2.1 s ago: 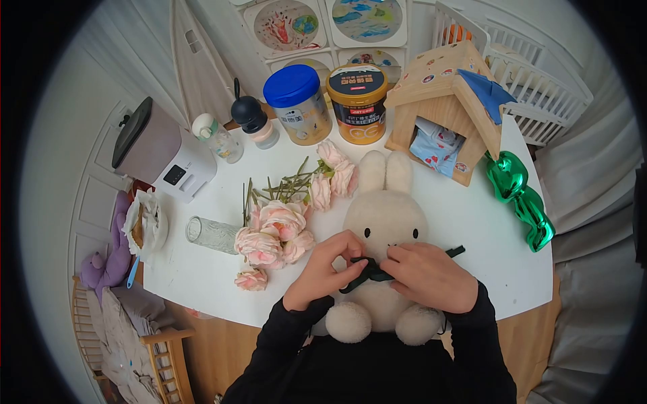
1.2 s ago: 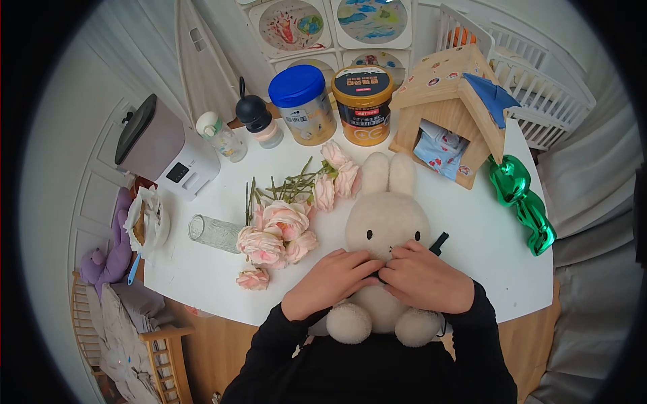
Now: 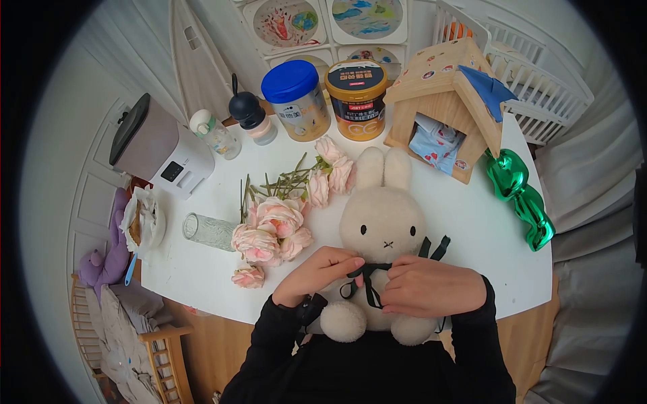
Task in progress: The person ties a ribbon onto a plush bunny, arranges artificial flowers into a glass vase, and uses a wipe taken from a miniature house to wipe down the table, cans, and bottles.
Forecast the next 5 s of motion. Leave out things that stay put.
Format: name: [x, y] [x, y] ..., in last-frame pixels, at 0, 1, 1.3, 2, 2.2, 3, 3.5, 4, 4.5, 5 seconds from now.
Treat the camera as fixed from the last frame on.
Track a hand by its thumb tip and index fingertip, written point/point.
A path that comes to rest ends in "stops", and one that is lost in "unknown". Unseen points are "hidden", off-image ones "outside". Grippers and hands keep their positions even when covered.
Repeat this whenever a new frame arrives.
dark green ribbon: [368, 270] [366, 262] [366, 262] [363, 255] [360, 256] [361, 271] [359, 266] [366, 260] [374, 268] [371, 267]
left hand: [363, 263]/[354, 284] [360, 275]/[359, 254] [363, 275]/[358, 259] [366, 254]/[350, 253] [366, 255]/[356, 248] [350, 287]/[357, 275] [359, 265]/[365, 271] [359, 270]/[370, 267] [360, 276]/[359, 274] [350, 276]/[352, 270]
right hand: [389, 312]/[399, 305] [380, 271]/[377, 259] [385, 264]/[383, 256] [369, 243]/[372, 237] [370, 247]/[373, 242] [375, 259]/[378, 253] [372, 275]/[373, 261] [377, 273]/[388, 264] [404, 272]/[409, 267] [421, 277]/[425, 274]

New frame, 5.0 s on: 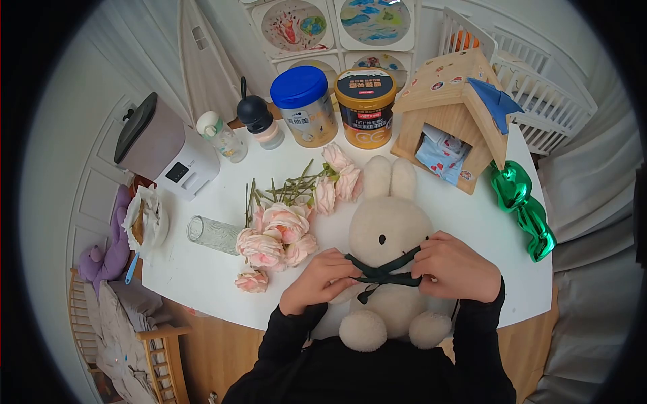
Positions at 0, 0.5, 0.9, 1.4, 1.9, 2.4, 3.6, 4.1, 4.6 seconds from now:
white plush bunny: [390, 250] [390, 250] [390, 250] [390, 250] [390, 250] [390, 250] [461, 224] [484, 216] [489, 200]
dark green ribbon: [377, 276] [377, 279] [380, 285] [379, 286] [382, 286] [503, 225] stops
shiny green bear figure: [524, 208] [524, 208] [524, 208] [524, 208] [524, 208] [524, 208] [524, 208] [524, 208] [540, 238]
left hand: [355, 284]/[357, 278] [348, 274]/[364, 265] [359, 282]/[377, 270] [359, 288]/[375, 277] [369, 294]/[368, 284] [334, 274]/[331, 274] [432, 297]/[443, 240] [446, 280]/[453, 242] [447, 220]/[450, 179]
right hand: [425, 286]/[429, 283] [411, 306]/[408, 297] [413, 309]/[409, 299] [408, 306]/[406, 297] [412, 304]/[403, 302] [424, 282]/[419, 272] [471, 281]/[498, 237] [477, 273]/[507, 238] [516, 236]/[530, 202]

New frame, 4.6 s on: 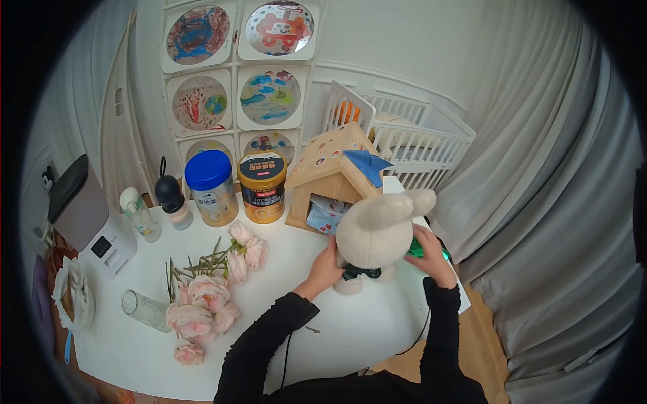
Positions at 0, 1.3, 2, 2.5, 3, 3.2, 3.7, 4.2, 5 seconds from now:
white plush bunny: [374, 239] [399, 235] [405, 225] stops
shiny green bear figure: [420, 248] [461, 261] [464, 276] [464, 275] [463, 275] [462, 275] [458, 270] [461, 263] [456, 268]
clear glass vase: [146, 310] [146, 310] [146, 310] [146, 310] [146, 310] [146, 310] [146, 310] [146, 310] [127, 296]
left hand: [344, 267]/[339, 234] [372, 267]/[367, 238] [388, 256]/[372, 229] [382, 256]/[367, 233] [373, 252]/[369, 241] [378, 255]/[372, 245] [366, 267]/[359, 244] [270, 323]/[272, 305] [129, 289]/[107, 280]
right hand: [407, 259]/[410, 230] [454, 275]/[465, 270] [456, 289]/[460, 284] [456, 289]/[461, 284] [452, 288]/[460, 281] [455, 287]/[459, 281] [456, 281]/[461, 273] [459, 278]/[465, 272] [249, 300]/[239, 283]

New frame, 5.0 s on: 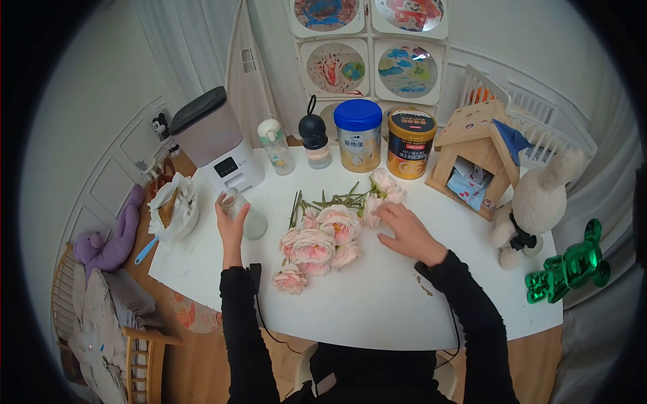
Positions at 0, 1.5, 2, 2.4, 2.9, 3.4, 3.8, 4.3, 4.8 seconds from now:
large pink artificial flower: hidden [419, 181] [449, 176] [443, 184] [473, 175] [470, 222] stops
large pink artificial flower: hidden hidden hidden hidden [394, 172] [409, 168] [434, 183] [408, 196] [391, 185]
small pink artificial flower: hidden hidden hidden [467, 230] [467, 230] [467, 230] [467, 230] [467, 230] [441, 241]
left hand: [248, 206]/[225, 194] [417, 221]/[416, 202] [412, 218]/[411, 209] [407, 214]/[416, 210] [391, 211]/[400, 209] [402, 230]/[412, 229] [402, 253]/[402, 226] [393, 273]/[404, 265] [392, 262]/[397, 261]
right hand: [381, 240]/[376, 220] [433, 190]/[430, 185] [460, 196]/[464, 194] [465, 197]/[465, 195] [490, 190]/[490, 187] [418, 246]/[423, 248] [416, 258]/[411, 261] [402, 260]/[402, 253] [432, 267]/[441, 247]

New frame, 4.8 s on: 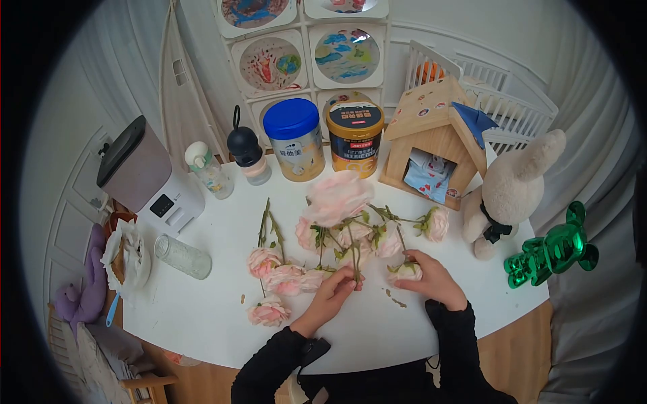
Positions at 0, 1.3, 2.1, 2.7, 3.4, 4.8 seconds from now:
large pink artificial flower: [436, 223] [436, 223] [436, 223] [417, 211] [385, 228] [393, 288]
large pink artificial flower: [339, 198] [261, 199] [246, 243] [251, 248] [331, 210] [322, 281]
small pink artificial flower: [406, 274] [416, 288] [436, 253] [444, 236] stops
left hand: [355, 284]/[360, 282] [334, 271]/[336, 263] [336, 275]/[339, 268] [344, 287]/[349, 284] [350, 286]/[357, 270] [351, 302]/[351, 276]
right hand: [400, 282]/[408, 255] [408, 297]/[403, 276] [425, 256]/[436, 236] [379, 251]/[368, 260] [374, 270]/[361, 248] [365, 288]/[367, 279]

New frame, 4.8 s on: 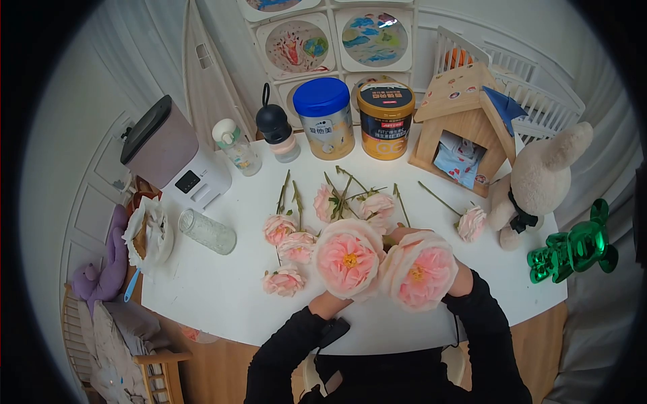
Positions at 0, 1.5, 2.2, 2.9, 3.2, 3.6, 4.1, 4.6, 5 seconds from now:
large pink artificial flower: [420, 270] [362, 266] [442, 306] [444, 325] [442, 354] [445, 353] [445, 309] [410, 283] [424, 269]
large pink artificial flower: [349, 259] [308, 226] [358, 270] [387, 274] [402, 291] [403, 284] [369, 264] [326, 232] [339, 225]
pink artificial flower: hidden [424, 226] [412, 239] [434, 180] [427, 185] [419, 192] [419, 192] [419, 192] hidden
large pink artificial flower: hidden hidden hidden [370, 231] [370, 231] [389, 212] [422, 178] [381, 219] [386, 186]
left hand: [376, 282]/[378, 255] [360, 265]/[365, 258] [383, 261]/[388, 246] [381, 297]/[391, 269] [388, 308]/[399, 287] [386, 312]/[398, 288] [386, 293]/[394, 268] [377, 278]/[380, 259] [374, 267]/[374, 256]
right hand: [393, 266]/[395, 257] [418, 248]/[409, 229] [401, 262]/[398, 233] [438, 204]/[434, 201] [398, 213]/[391, 203] [352, 224]/[344, 219] [406, 222]/[396, 220] [385, 241]/[374, 226] [372, 236]/[359, 220]

